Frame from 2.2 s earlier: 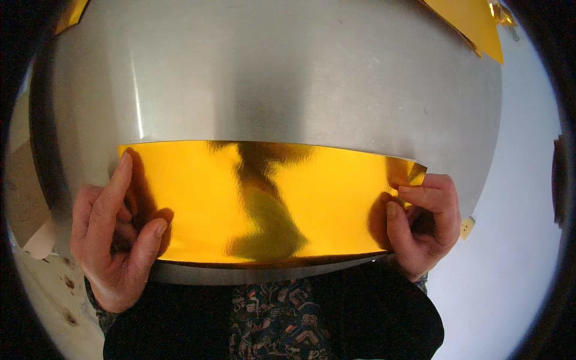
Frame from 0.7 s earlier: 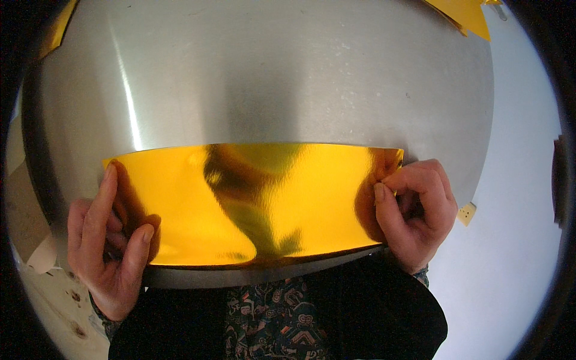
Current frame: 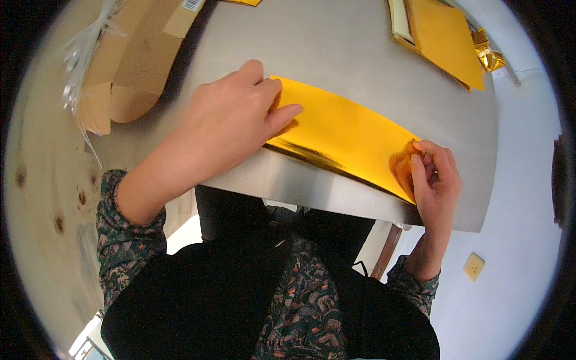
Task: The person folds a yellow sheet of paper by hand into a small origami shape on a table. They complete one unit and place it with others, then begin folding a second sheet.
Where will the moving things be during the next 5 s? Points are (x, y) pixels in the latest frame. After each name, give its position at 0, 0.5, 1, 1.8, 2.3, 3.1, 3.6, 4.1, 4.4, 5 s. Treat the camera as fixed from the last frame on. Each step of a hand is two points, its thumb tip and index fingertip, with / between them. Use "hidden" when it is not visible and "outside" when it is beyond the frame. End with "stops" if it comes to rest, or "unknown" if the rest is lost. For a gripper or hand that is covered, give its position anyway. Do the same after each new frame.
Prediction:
gold foil paper sheet: (342, 135) (343, 135) (332, 128) (309, 126) (281, 126) (257, 90) (276, 126) stops
left hand: (288, 115)/(266, 99) (290, 115)/(262, 98) (302, 94)/(274, 81) (278, 102)/(269, 89) (258, 97)/(253, 88) (289, 146)/(284, 96) (276, 183)/(275, 106) (249, 129)/(255, 89) (257, 111)/(276, 89) (258, 134)/(277, 88)
right hand: (415, 159)/(418, 144) (412, 160)/(410, 147) (387, 139)/(392, 152) (349, 140)/(363, 144) (258, 101)/(275, 98) (276, 113)/(288, 99) (281, 119)/(295, 93) (282, 118)/(294, 91) (279, 126)/(288, 97) (266, 139)/(288, 99)

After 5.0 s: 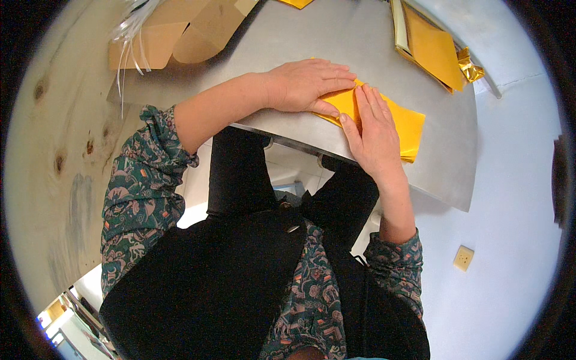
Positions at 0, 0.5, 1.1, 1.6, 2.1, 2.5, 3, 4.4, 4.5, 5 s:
gold foil paper sheet: (351, 106) (362, 108) (372, 112) (363, 110) (348, 98) (349, 98) (347, 97) (370, 112) (371, 113) (365, 113)
left hand: (330, 113)/(352, 80) (326, 117)/(353, 80) (329, 121)/(354, 82) (330, 121)/(352, 81) (366, 190)/(380, 135) (329, 168)/(327, 114) (297, 137)/(289, 93) (321, 107)/(331, 94) (321, 108)/(330, 96) (314, 115)/(331, 96)
right hand: (344, 116)/(362, 89) (351, 131)/(378, 97) (404, 158)/(430, 133) (378, 124)/(387, 96) (380, 125)/(387, 96) (380, 125)/(387, 97) (379, 124)/(387, 96) (412, 126)/(417, 115) (414, 126)/(422, 114) (410, 148)/(409, 128)

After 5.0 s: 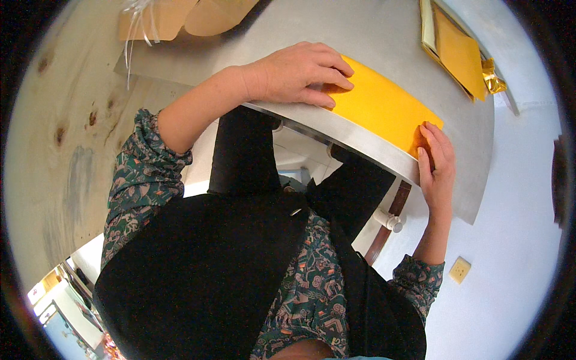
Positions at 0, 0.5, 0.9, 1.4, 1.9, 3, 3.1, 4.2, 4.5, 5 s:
gold foil paper sheet: (380, 106) (376, 104) (377, 106) (395, 113) (399, 115) (402, 113) (402, 113) (396, 113) stops
left hand: (326, 102)/(346, 83) (317, 93)/(337, 81) (314, 95)/(335, 81) (345, 150)/(360, 120) (333, 135)/(346, 102) (335, 124)/(355, 103) (334, 125)/(355, 104) (331, 139)/(351, 104) (330, 138)/(348, 102) (328, 136)/(347, 100)
right hand: (422, 149)/(423, 129) (422, 156)/(419, 132) (426, 158)/(420, 137) (363, 164)/(367, 130) (378, 145)/(383, 137) (396, 126)/(399, 128) (396, 127)/(400, 129) (400, 136)/(404, 139) stops

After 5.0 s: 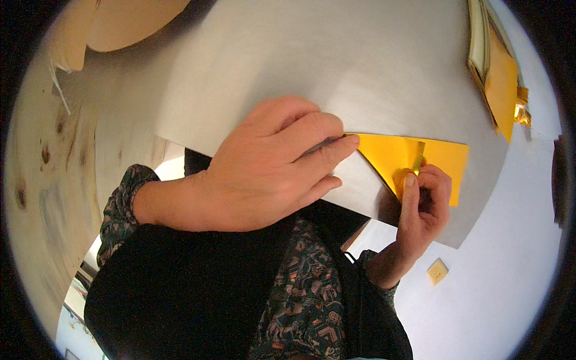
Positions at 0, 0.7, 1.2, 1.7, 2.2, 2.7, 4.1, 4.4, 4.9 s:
left hand: (319, 183)/(353, 142) (312, 176)/(343, 141) (310, 177)/(338, 143) (314, 169)/(341, 143) (350, 199)/(393, 173) (333, 199)/(365, 157) (338, 176)/(364, 151) (337, 177)/(367, 153) (333, 198)/(380, 173)
right hand: (409, 176)/(413, 182) (400, 173)/(408, 182) (399, 174)/(409, 169) (398, 175)/(404, 151) (396, 165)/(405, 139) (396, 163)/(405, 136) (364, 193)/(376, 170) (385, 207)/(389, 184) (389, 217)/(395, 195)

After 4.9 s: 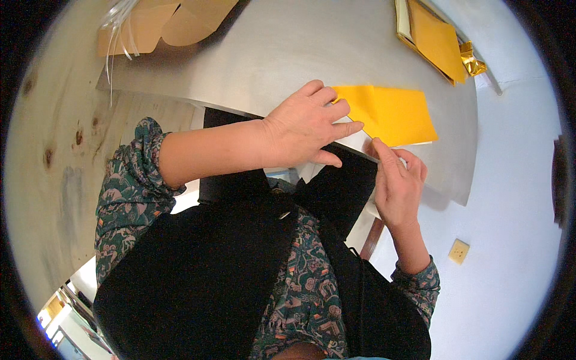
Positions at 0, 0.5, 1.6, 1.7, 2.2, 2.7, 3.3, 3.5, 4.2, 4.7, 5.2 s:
gold foil paper sheet: (382, 112) (383, 112) (385, 84) (382, 74) (360, 112) (365, 113) (371, 103) (372, 104) stops
left hand: (329, 159)/(358, 124) (321, 145)/(346, 113) (329, 158)/(341, 124) (344, 167)/(359, 136) (393, 205)/(399, 194) (315, 124)/(322, 101) (310, 127)/(325, 98) (313, 126)/(331, 97) (315, 131)/(332, 101) (311, 139)/(331, 100) (313, 142)/(332, 101)
right hand: (382, 167)/(377, 140) (381, 165)/(372, 136) (406, 128)/(401, 117) (404, 111)/(402, 107) (369, 110)/(378, 97) (353, 157)/(372, 113) (382, 131)/(380, 128) (383, 131)/(382, 132) (387, 131)/(389, 136) (388, 134)/(391, 138) (391, 134)/(392, 138)

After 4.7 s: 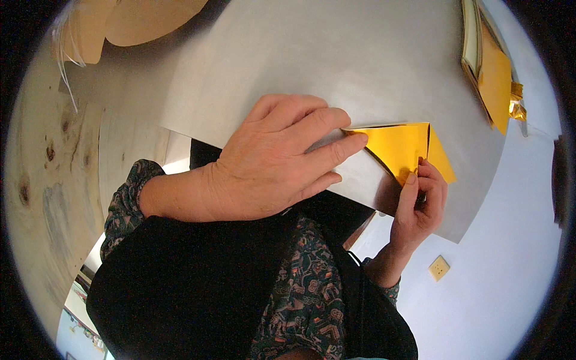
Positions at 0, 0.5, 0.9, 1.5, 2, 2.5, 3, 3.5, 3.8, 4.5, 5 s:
left hand: (321, 179)/(360, 140) (324, 184)/(360, 142) (318, 180)/(358, 140) (320, 177)/(354, 138) (321, 181)/(363, 138) (327, 181)/(367, 136) (326, 180)/(367, 134) (323, 174)/(355, 132) (315, 172)/(355, 132) (325, 176)/(352, 137) (336, 191)/(356, 133)
right hand: (409, 176)/(411, 182) (412, 178)/(413, 183) (409, 177)/(411, 185) (408, 175)/(411, 184) (412, 173)/(414, 183) (415, 173)/(417, 182) (414, 173)/(416, 183) (408, 172)/(413, 184) (400, 169)/(406, 182) (395, 160)/(403, 173) (397, 165)/(405, 159)

